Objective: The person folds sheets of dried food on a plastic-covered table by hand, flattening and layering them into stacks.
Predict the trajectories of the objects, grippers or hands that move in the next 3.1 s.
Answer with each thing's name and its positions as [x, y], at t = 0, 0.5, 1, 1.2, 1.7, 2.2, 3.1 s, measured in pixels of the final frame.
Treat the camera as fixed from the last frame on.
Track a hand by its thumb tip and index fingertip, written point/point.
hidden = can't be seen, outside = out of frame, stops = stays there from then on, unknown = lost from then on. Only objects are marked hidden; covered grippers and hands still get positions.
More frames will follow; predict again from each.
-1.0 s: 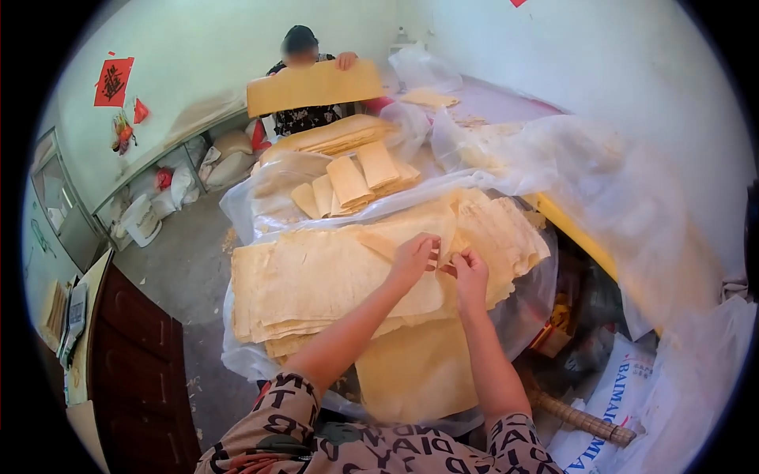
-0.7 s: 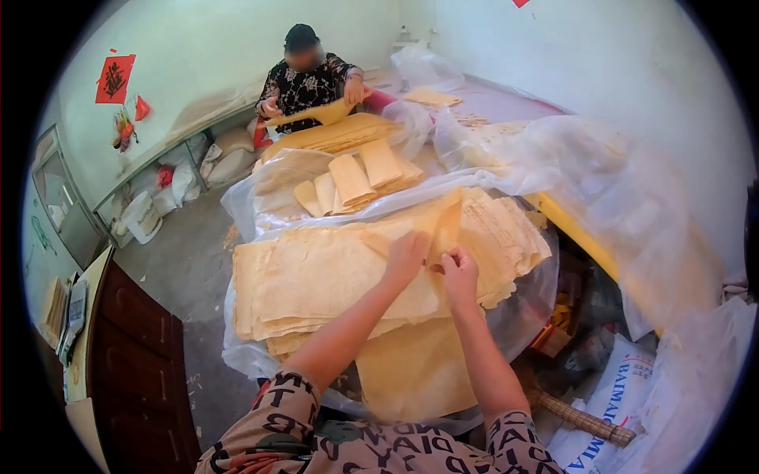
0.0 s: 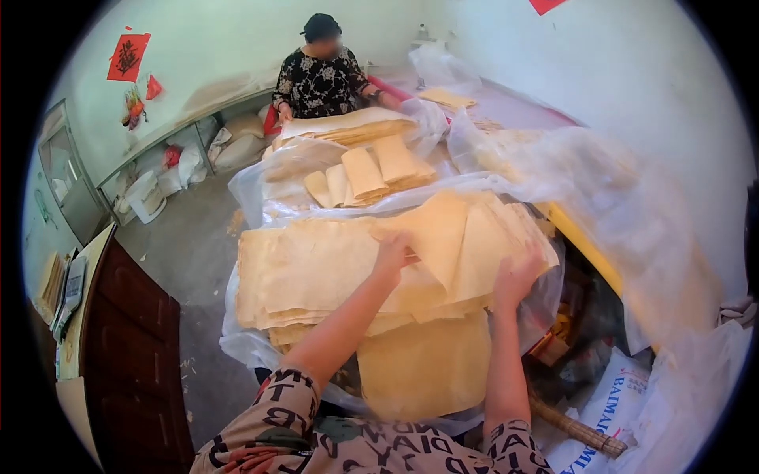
thin yellow dried food sheet: [432, 235] [439, 238] [432, 239] [430, 239] [423, 232] [414, 237] [414, 235]
left hand: [406, 232]/[413, 232] [432, 254]/[429, 251] [410, 233]/[415, 233] [410, 226]/[415, 228] [408, 231]/[412, 228] [383, 239]/[389, 235] [406, 251]/[403, 247]
right hand: [518, 254]/[528, 248] [463, 270]/[467, 256] [443, 280]/[455, 257] [441, 284]/[453, 258] [437, 275]/[442, 266] [439, 270]/[441, 266] [439, 269]/[442, 259]

